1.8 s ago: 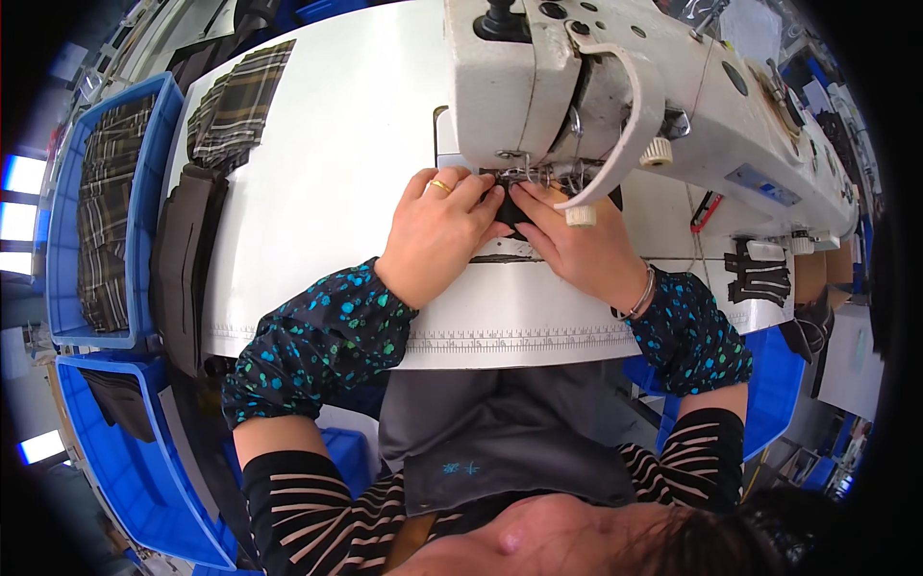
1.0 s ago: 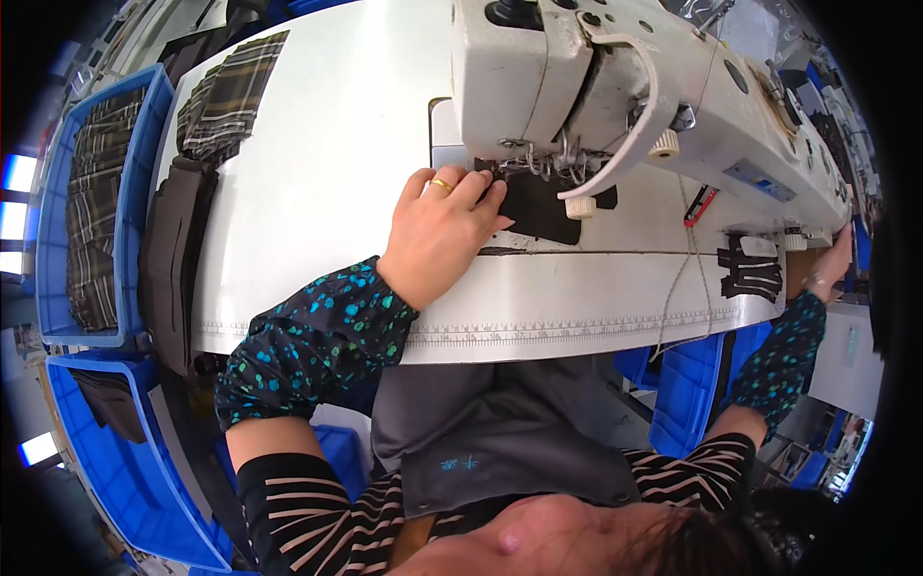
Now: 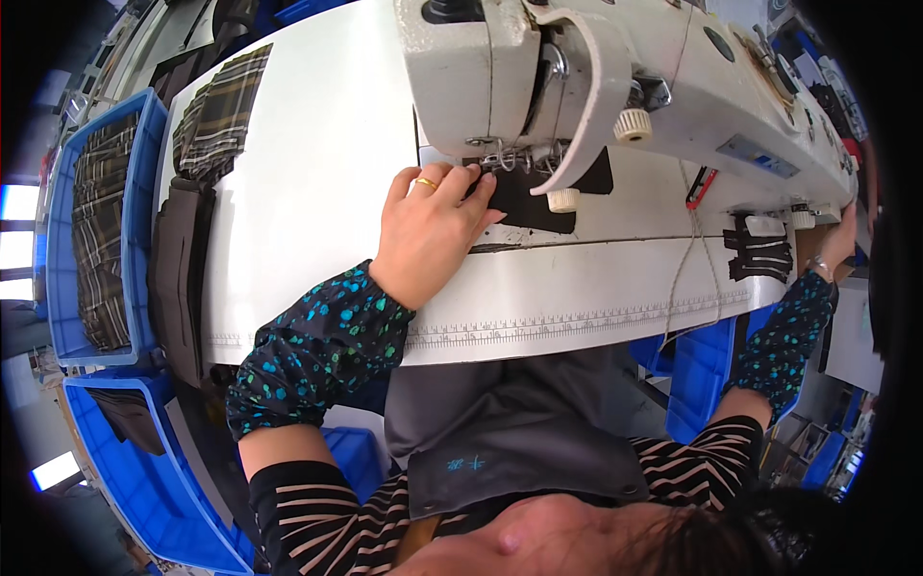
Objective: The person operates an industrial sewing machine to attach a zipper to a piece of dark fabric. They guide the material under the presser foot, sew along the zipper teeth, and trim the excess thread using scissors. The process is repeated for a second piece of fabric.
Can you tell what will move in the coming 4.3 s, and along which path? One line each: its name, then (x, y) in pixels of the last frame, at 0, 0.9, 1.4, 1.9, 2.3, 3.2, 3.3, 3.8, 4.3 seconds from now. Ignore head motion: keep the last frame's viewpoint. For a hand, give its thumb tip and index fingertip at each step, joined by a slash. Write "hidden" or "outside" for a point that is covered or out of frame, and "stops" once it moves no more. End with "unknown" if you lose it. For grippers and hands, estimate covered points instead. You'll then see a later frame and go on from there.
dark fabric panel with zipper and plaid lining: (522, 197) (539, 209) (534, 215) (547, 194) (527, 228) (527, 248) stops
left hand: (489, 215)/(488, 180) (496, 251)/(498, 226) (520, 352)/(506, 338) (527, 318)/(531, 254) (525, 348)/(497, 327) (497, 267)/(475, 190) (497, 268)/(477, 189) (499, 261)/(479, 185) (496, 257)/(478, 181)
right hand: (847, 197)/(844, 193) (548, 302)/(546, 248) (576, 282)/(552, 248) (580, 234)/(570, 209) (520, 248)/(516, 202) (513, 249)/(518, 209) (513, 248)/(519, 208) (514, 244)/(525, 210) (512, 242)/(521, 202)

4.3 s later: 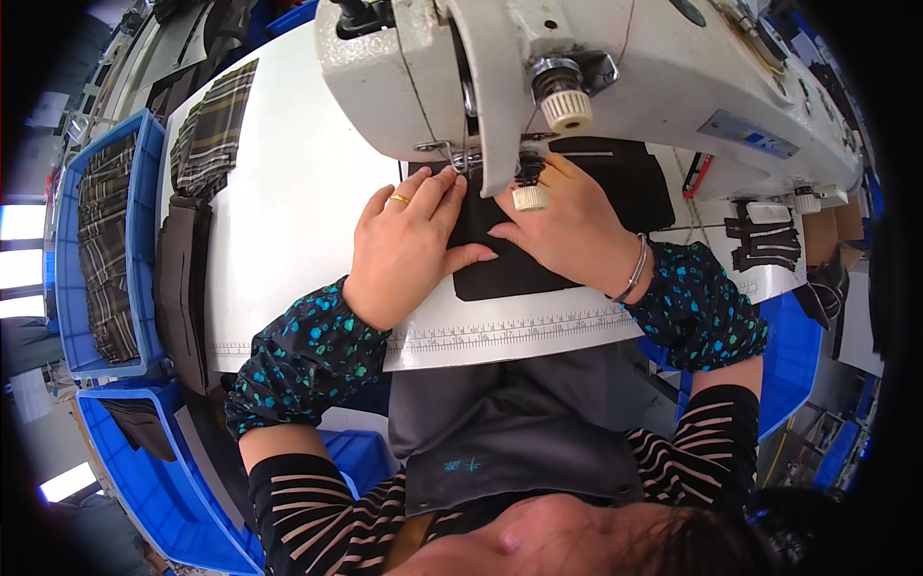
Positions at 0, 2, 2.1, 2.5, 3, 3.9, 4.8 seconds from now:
dark fabric panel with zipper and plaid lining: (516, 245) (538, 221) (537, 220) (533, 214) (520, 223) (534, 223) (539, 218)
left hand: (483, 254)/(459, 178) (481, 274)/(485, 230) (483, 275)/(486, 232) (480, 271)/(474, 221) (486, 266)/(464, 193) stops
right hand: (498, 237)/(506, 197) (484, 236)/(477, 182) (484, 236)/(476, 183) (494, 252)/(486, 190) (499, 253)/(491, 188) (556, 132)/(547, 121) (701, 203)/(706, 199)

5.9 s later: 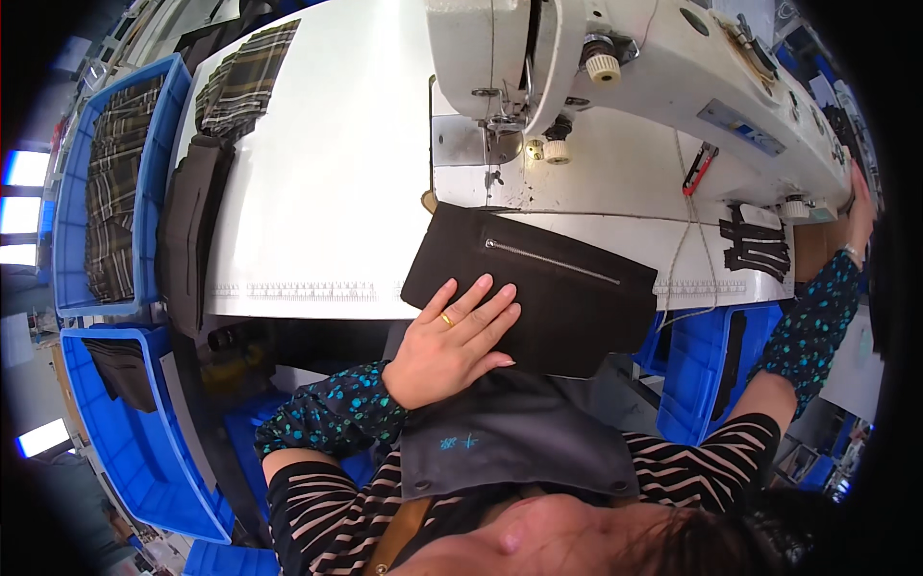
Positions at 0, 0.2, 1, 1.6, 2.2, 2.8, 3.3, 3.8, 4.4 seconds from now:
dark fabric panel with zipper and plaid lining: (531, 291) (526, 293) (515, 300) (536, 305) (528, 318) (522, 314) (525, 292) (510, 290) (519, 306)
red-handled thread snips: (699, 168) (699, 168) (698, 167) (675, 215) (518, 224) (537, 201) (690, 199) stops
left hand: (504, 362)/(515, 308) (501, 368)/(511, 317) (493, 372)/(498, 328) (480, 271)/(463, 237) (481, 296)/(475, 289) (478, 288)/(472, 277) (443, 226)/(445, 225) (436, 229)/(441, 227) (502, 312)/(498, 277)

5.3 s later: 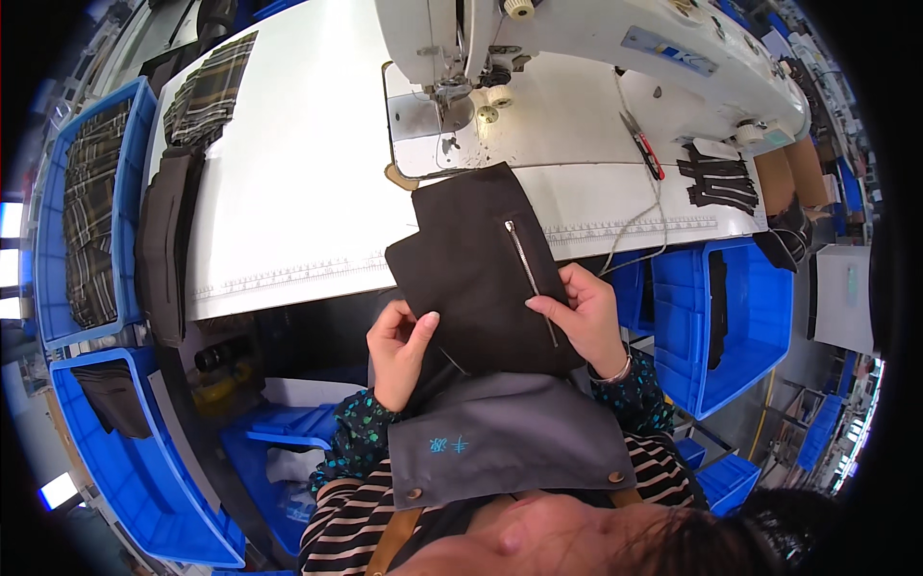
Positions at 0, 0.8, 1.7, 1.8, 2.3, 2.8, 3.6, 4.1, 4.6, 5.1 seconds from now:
dark fabric panel with zipper and plaid lining: (483, 274) (449, 263) (441, 230) (442, 228) (438, 225) (437, 213) (437, 204) stops
left hand: (432, 313)/(428, 310) (403, 288)/(404, 273) (446, 202)/(442, 167) (445, 199)/(443, 166) (446, 153)/(423, 109) (404, 120)/(391, 93) (425, 147)/(405, 117) (465, 201)/(449, 131) (471, 194)/(453, 126) (469, 189)/(450, 122)
right hand: (528, 301)/(540, 289) (537, 240)/(537, 227) (482, 208)/(475, 155) (482, 209)/(474, 154) (485, 207)/(475, 152) (480, 197)/(476, 141) (473, 182)/(471, 138) (472, 164)/(471, 120) (836, 117)/(836, 115) (827, 123)/(820, 123)

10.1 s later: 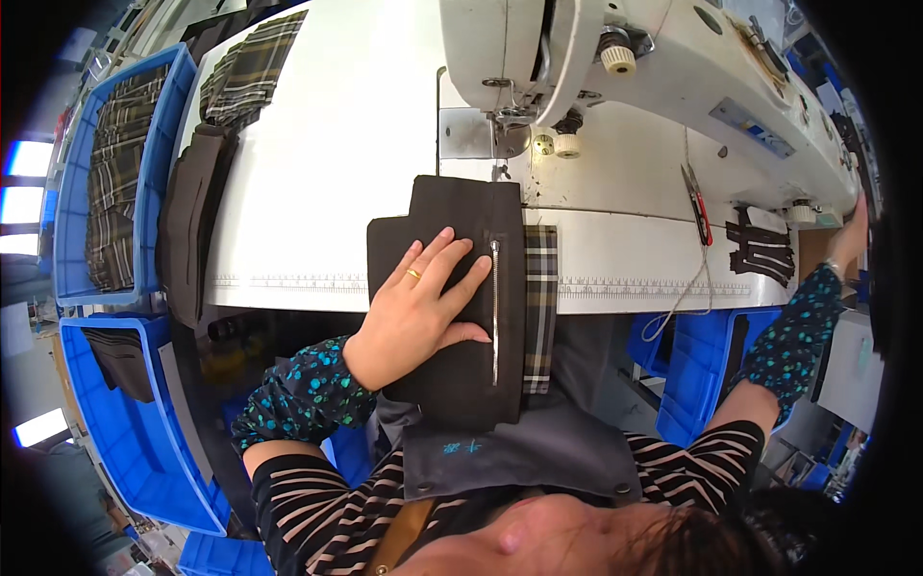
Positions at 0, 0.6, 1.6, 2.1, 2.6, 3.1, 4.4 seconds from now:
dark fabric panel with zipper and plaid lining: (459, 300) (453, 312) (457, 330) (457, 330) (484, 273) (495, 274) (499, 277)
red-handled thread snips: (697, 206) (697, 206) (643, 210) (528, 195) (577, 248) (543, 285) (553, 288)
left hand: (481, 338)/(487, 263) (471, 322)/(473, 266) (471, 288)/(458, 276) (472, 293)/(455, 276) (424, 218)/(424, 211) (433, 289)/(395, 271) (437, 266)/(427, 243)
right hand: (858, 188)/(858, 183) (827, 196)/(832, 191) (641, 222)/(643, 197) (537, 205)/(529, 188) (545, 260)/(556, 217) (533, 303)/(529, 266) (541, 303)/(542, 268)

